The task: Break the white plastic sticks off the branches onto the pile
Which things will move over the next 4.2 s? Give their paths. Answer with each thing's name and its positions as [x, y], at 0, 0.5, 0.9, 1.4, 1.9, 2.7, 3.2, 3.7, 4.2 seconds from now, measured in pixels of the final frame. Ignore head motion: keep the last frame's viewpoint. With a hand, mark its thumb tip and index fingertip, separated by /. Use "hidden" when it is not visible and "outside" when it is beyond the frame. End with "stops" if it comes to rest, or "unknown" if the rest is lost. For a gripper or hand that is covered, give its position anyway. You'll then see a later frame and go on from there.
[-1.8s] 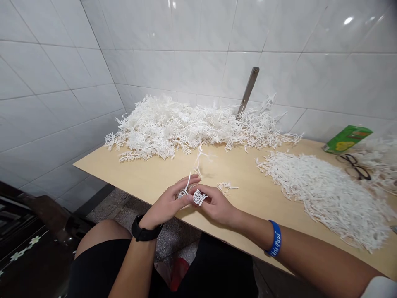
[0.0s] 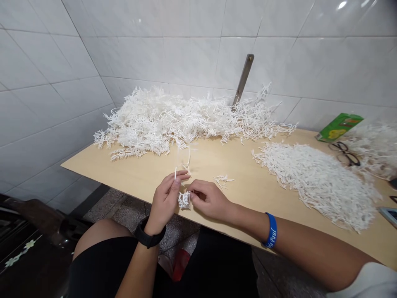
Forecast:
white plastic branch: [183, 187] [161, 172] [166, 177] [180, 184] [177, 185] [174, 185] [167, 182] [157, 179] [165, 180]
left hand: [180, 181]/[190, 180] [158, 173]/[169, 178] [166, 175]/[177, 178] [181, 181]/[190, 182] [180, 181]/[189, 182] [175, 179]/[183, 185] [169, 177]/[176, 185] [156, 175]/[165, 180] [167, 177]/[175, 184]
right hand: [191, 197]/[188, 201] [194, 206]/[198, 211] [202, 183]/[197, 186] [191, 192]/[189, 194] [190, 198]/[189, 196] [192, 198]/[193, 199] [189, 196]/[189, 198] [195, 189]/[195, 191] [202, 183]/[194, 179]

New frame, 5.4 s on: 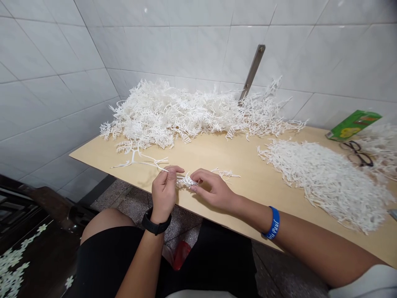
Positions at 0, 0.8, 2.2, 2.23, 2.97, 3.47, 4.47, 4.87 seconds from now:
white plastic branch: [169, 172] [163, 171] [170, 166] [170, 166] [169, 166] [170, 167] [178, 172] [181, 171]
small bunch of white plastic sticks: hidden hidden [201, 168] [201, 168] [211, 161] hidden hidden hidden
left hand: [174, 169]/[183, 172] [160, 165]/[171, 174] [176, 165]/[182, 171] [175, 165]/[182, 171] [173, 165]/[181, 171] [174, 165]/[181, 171] [177, 167]/[182, 176] [184, 168]/[189, 173]
right hand: [192, 187]/[193, 186] [187, 191]/[192, 198] [203, 171]/[197, 174] [203, 171]/[197, 173] [211, 162]/[209, 174] unknown

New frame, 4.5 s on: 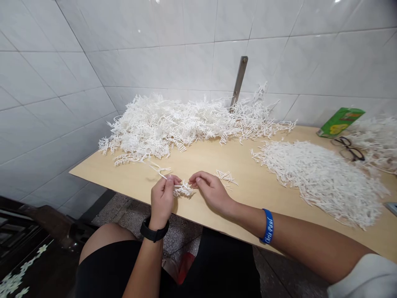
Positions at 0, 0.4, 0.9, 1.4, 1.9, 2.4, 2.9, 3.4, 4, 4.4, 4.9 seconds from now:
white plastic branch: [174, 182] [176, 181] [164, 183] [178, 172] [189, 173] [174, 171] [172, 170] [171, 173] [160, 175] [171, 177] [173, 181]
left hand: [172, 177]/[178, 186] [179, 178]/[184, 183] [172, 183]/[164, 185] [186, 187]/[190, 188] [189, 180]/[196, 180] [180, 176]/[183, 189] [178, 175]/[181, 188] [178, 176]/[181, 189] [166, 173]/[177, 177] [176, 178]/[188, 171] [178, 180]/[191, 174]
right hand: [196, 180]/[190, 181] [185, 193]/[185, 196] [188, 189]/[187, 190] [189, 187]/[188, 188] [186, 192]/[189, 194] [187, 191]/[189, 192] [186, 189]/[188, 191] [186, 187]/[189, 191] [197, 180]/[197, 184] [196, 183]/[191, 182] [187, 194]/[192, 203]

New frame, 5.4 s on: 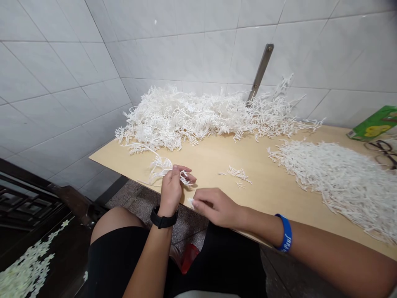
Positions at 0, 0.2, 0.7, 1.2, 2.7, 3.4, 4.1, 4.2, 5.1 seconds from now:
white plastic branch: [166, 169] [168, 169] [170, 169] [183, 171] [179, 174] [176, 171] [167, 171] stops
small bunch of white plastic sticks: [191, 201] [201, 178] [216, 171] hidden hidden hidden hidden hidden hidden
small bunch of white plastic sticks: hidden hidden hidden hidden hidden hidden [207, 171] [211, 166] [214, 180]
left hand: [176, 164]/[188, 170] [177, 165]/[190, 168] [179, 166]/[191, 167] [191, 173]/[204, 166] [196, 177]/[206, 175] [189, 170]/[199, 176] [185, 169]/[194, 171] stops
right hand: [195, 204]/[203, 212] [201, 180]/[202, 190] [221, 160]/[221, 180] [192, 198]/[195, 191] [193, 193]/[194, 196] [194, 191]/[205, 206] [207, 174]/[202, 183] [211, 169]/[204, 177] [220, 173]/[211, 168]

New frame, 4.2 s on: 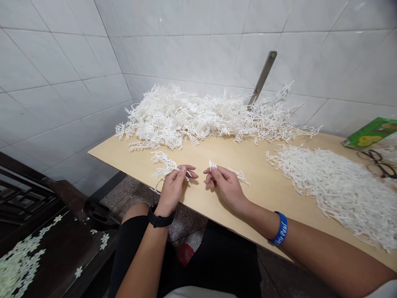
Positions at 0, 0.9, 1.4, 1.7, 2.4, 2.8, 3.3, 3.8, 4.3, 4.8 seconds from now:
white plastic branch: [168, 168] [168, 169] [167, 169] [167, 169] [176, 172] [175, 169] [178, 171] [183, 174] [182, 189] [180, 193]
small bunch of white plastic sticks: [212, 166] [214, 180] hidden hidden hidden hidden hidden hidden hidden hidden
left hand: [186, 168]/[194, 170] [184, 167]/[195, 171] [176, 166]/[191, 168] [177, 167]/[193, 167] [199, 177]/[207, 171] [188, 170]/[194, 163] [194, 175]/[190, 169] [197, 178]/[192, 176] [198, 180]/[194, 181] [198, 180]/[203, 174]
right hand: [212, 169]/[205, 176] [220, 173]/[212, 169] [218, 166]/[215, 159] [213, 170]/[208, 166] [199, 182]/[198, 185] [200, 185]/[202, 195] [201, 182]/[204, 193] [199, 185]/[203, 183] [203, 181]/[202, 185] [203, 180]/[204, 185]

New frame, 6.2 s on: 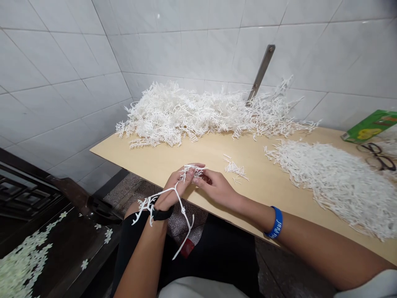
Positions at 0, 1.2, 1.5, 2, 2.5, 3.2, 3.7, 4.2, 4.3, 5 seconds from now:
white plastic branch: [176, 187] [174, 187] [175, 181] [166, 174] [167, 178] [174, 187] [173, 186] [163, 176] [163, 178] [172, 186]
left hand: [196, 170]/[205, 168] [193, 168]/[203, 169] [194, 167]/[200, 173] [185, 160]/[192, 169] [181, 160]/[191, 164] [199, 173]/[208, 169] [191, 168]/[200, 169] [180, 160]/[186, 167] [179, 160]/[187, 165] [188, 165]/[197, 165]
right hand: [193, 180]/[192, 177] [192, 185]/[198, 200] [191, 190]/[195, 198] [190, 202]/[194, 202] [214, 172]/[204, 169] [195, 180]/[195, 187] [194, 183]/[199, 196] [193, 194]/[202, 205] [195, 189]/[200, 201] [209, 166]/[205, 170]

